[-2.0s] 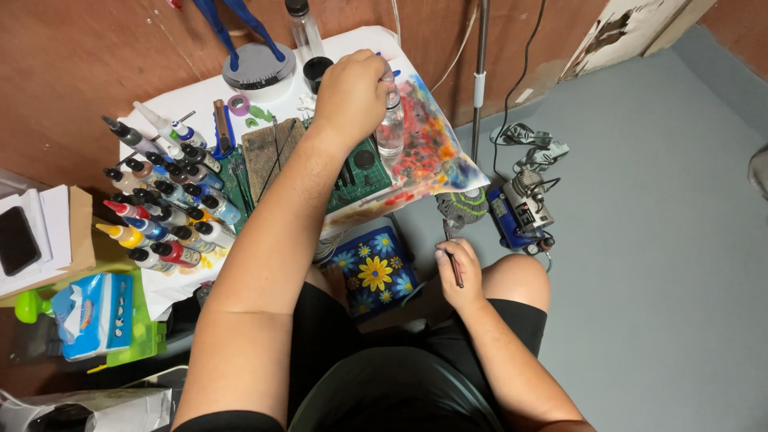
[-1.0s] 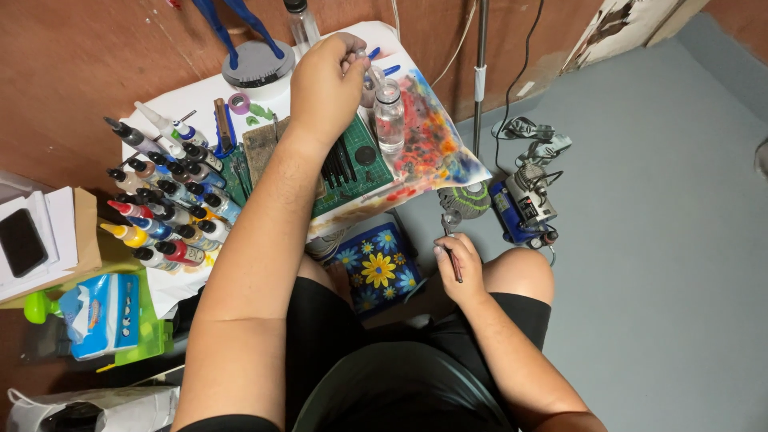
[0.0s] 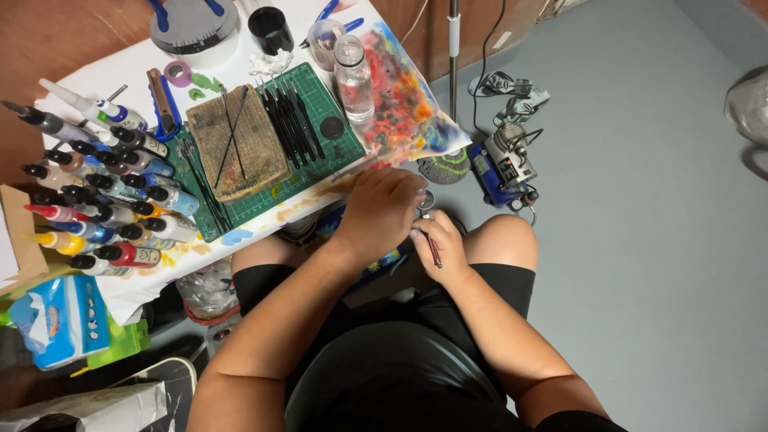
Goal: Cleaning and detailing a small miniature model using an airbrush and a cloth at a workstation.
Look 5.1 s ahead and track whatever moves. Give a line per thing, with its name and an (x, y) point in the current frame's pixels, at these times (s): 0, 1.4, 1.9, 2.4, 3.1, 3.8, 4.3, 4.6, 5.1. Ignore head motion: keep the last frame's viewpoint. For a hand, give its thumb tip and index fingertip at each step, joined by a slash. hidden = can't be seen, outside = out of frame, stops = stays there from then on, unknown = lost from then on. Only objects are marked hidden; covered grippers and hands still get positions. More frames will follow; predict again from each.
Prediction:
airbrush with red handle: (427, 229) (429, 232) (429, 230) (426, 229) (428, 229) (428, 229) (428, 230) (440, 236) (395, 251)
small clear plastic dropper: (421, 196) (422, 200) (422, 196) (386, 152) (281, 52) hidden hidden hidden (314, 102)
left hand: (420, 192)/(419, 189) (410, 198)/(418, 193) (419, 192)/(416, 193) (389, 151)/(387, 143) (265, 45)/(265, 34) (314, 115)/(317, 116) (334, 132)/(326, 118) (371, 223)/(367, 216) (384, 267)/(378, 249)
right hand: (413, 230)/(412, 225) (415, 230)/(412, 225) (414, 230)/(412, 226) (414, 229)/(411, 226) (413, 232)/(410, 228) (414, 229)/(411, 226) (415, 229)/(411, 226) (427, 227)/(417, 224) (382, 256)/(372, 246)

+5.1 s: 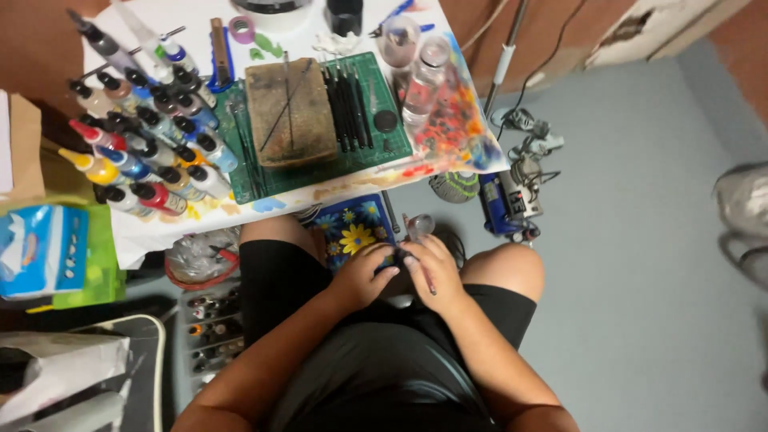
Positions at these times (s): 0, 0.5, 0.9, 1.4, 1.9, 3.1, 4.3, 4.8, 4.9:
airbrush with red handle: (416, 254) (384, 245) (380, 245) (382, 247) (383, 250) (377, 207) (405, 227) (400, 226) (400, 222)
clear bottle of liquid: (425, 82) (425, 82) (425, 82) (425, 82) (425, 82) (437, 121) (447, 237) (441, 230) (440, 227)
black bottle cap: (385, 121) (385, 121) (387, 114) (382, 114) (434, 44) (469, 80) (486, 228) (478, 214) (475, 212)
left hand: (398, 268)/(395, 249) (381, 248)/(380, 246) (372, 249)/(371, 241) (377, 253)/(377, 246) (371, 256)/(376, 255) (401, 229)/(387, 213) (445, 267)/(427, 221) (442, 259)/(420, 215) (437, 256)/(416, 214)
right hand: (408, 256)/(400, 244) (402, 253)/(386, 231) (386, 129)/(383, 107) (384, 127)/(382, 107) (433, 55)/(437, 45) (446, 88)/(467, 53) (483, 253)/(467, 231) (455, 224)/(461, 182) (464, 238)/(460, 195)

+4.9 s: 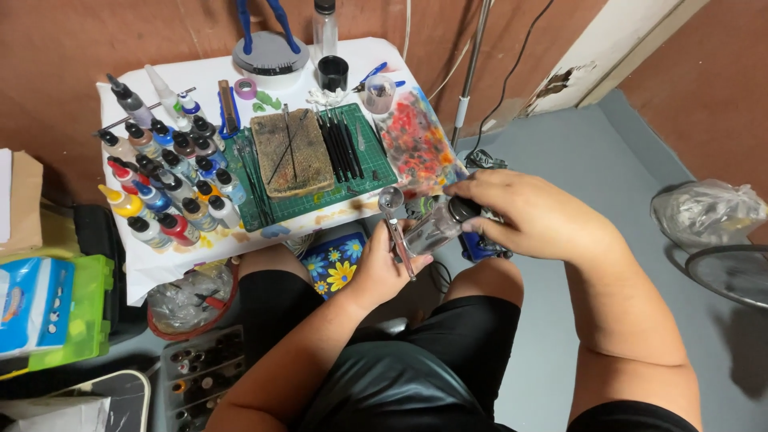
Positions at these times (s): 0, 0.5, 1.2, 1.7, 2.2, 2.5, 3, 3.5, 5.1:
airbrush with red handle: (397, 233) (391, 233) (385, 252) (387, 265) (386, 263) (379, 262) (428, 257) (456, 250) (444, 172)
clear bottle of liquid: (434, 228) (427, 227) (427, 111) (360, 30) (359, 45) (363, 52) stops
black bottle cap: (463, 206) (454, 205) (457, 77) outside (377, 22) hidden hidden hidden hidden
left hand: (433, 258)/(410, 225) (426, 257)/(404, 228) (381, 258)/(393, 246) (379, 268)/(379, 270) (378, 264)/(384, 264) (371, 257)/(384, 261) (422, 253)/(432, 259) (414, 272)/(420, 256) unknown
right hand: (458, 225)/(450, 193) (447, 218)/(447, 186) (450, 87)/(459, 73) (367, 12)/outside (371, 24)/(377, 26) (410, 59)/(410, 42) (423, 275)/(427, 246) (454, 251)/(447, 240) (439, 172)/(433, 171)

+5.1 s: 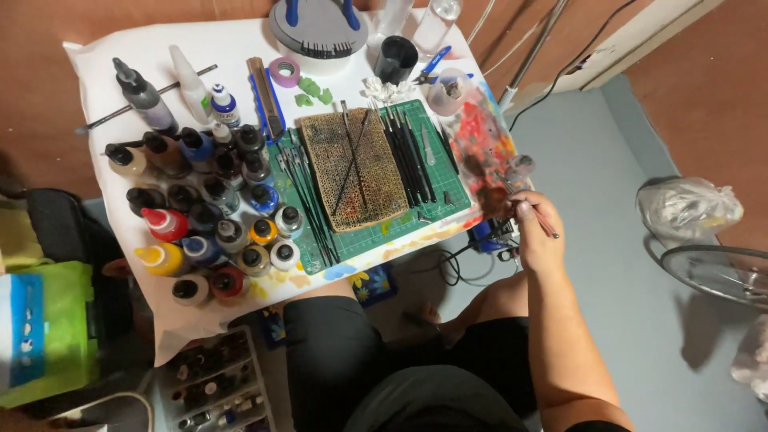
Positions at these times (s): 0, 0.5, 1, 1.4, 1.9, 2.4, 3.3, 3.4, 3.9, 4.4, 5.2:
airbrush with red handle: (528, 203) (532, 210) (541, 236) (543, 251) (556, 203) (514, 95) (512, 94) (512, 96) (513, 96) stops
right hand: (522, 202)/(512, 199) (525, 211)/(511, 211) (536, 237)/(519, 236) (539, 254)/(522, 249) (547, 208)/(547, 196) (512, 99)/(509, 91) (508, 98)/(511, 97) (506, 99)/(509, 97) (508, 99)/(508, 92) (511, 102)/(514, 100) (514, 102)/(517, 100)

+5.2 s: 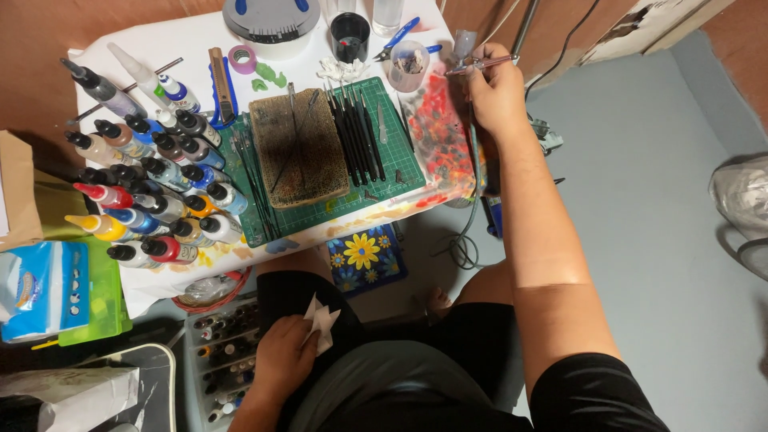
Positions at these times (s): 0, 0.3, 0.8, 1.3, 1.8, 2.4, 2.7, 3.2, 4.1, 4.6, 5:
airbrush with red handle: (478, 64) (474, 66) (468, 66) (467, 61) (468, 65) (472, 74) (480, 108) (501, 164) stops
white tissue: (319, 322) (319, 322) (319, 322) (320, 323) (320, 322) (319, 319) (368, 286) (436, 238) (450, 110) (449, 117) (450, 119)
left hand: (315, 334)/(313, 330) (315, 334)/(313, 331) (314, 334)/(312, 334) (315, 334)/(313, 333) (315, 334)/(313, 331) (317, 326)/(314, 326) (360, 294)/(357, 286) (428, 227)/(423, 216) (432, 120)/(441, 98) (429, 125)/(439, 104) (431, 127)/(441, 105)
right hand: (473, 68)/(475, 66) (470, 71)/(471, 68) (463, 70)/(465, 67) (462, 66)/(461, 59) (466, 70)/(467, 68) (469, 78)/(468, 65) (476, 114)/(478, 92) (493, 163)/(502, 145) (488, 163)/(496, 149) (488, 161)/(497, 154) (490, 163)/(498, 157)

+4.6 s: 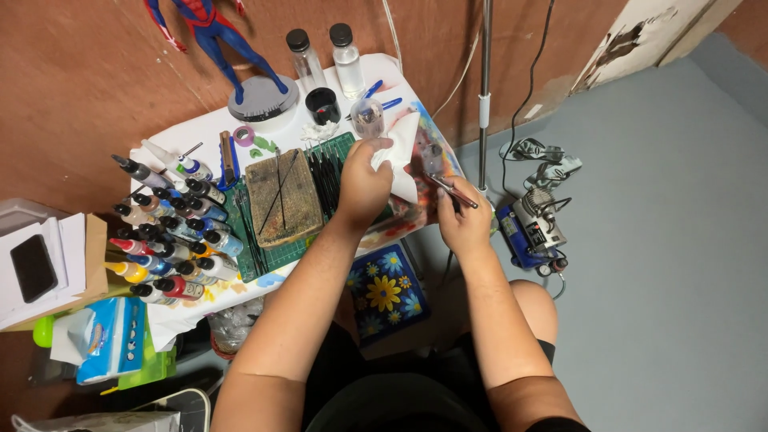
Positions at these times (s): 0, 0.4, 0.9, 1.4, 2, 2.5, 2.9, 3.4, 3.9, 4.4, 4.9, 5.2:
airbrush with red handle: (445, 186) (446, 187) (451, 193) (436, 170) (428, 164) (426, 165) (427, 173) (436, 173) (454, 169) (419, 107) (421, 111) (384, 104)
white tissue: (400, 155) (400, 157) (402, 155) (402, 165) (398, 172) (399, 172) (396, 174) (404, 165) (388, 163) (390, 213) (399, 227) (398, 233)
left hand: (384, 164)/(390, 146) (384, 165)/(391, 146) (384, 165)/(390, 145) (387, 172)/(392, 147) (387, 175)/(391, 150) (387, 178)/(391, 152) (386, 176)/(390, 148) (397, 169)/(396, 143) (385, 171)/(379, 147) (385, 222)/(379, 198) (392, 238)/(387, 214) (391, 242)/(386, 217)
right hand: (438, 188)/(443, 180) (441, 189)/(444, 182) (445, 190)/(448, 185) (445, 177)/(437, 170) (441, 175)/(429, 171) (439, 173)/(428, 171) (437, 182)/(427, 172) (437, 181)/(438, 169) (450, 169)/(458, 159) (420, 113)/(418, 97) (418, 115)/(416, 98) (393, 118)/(395, 108)

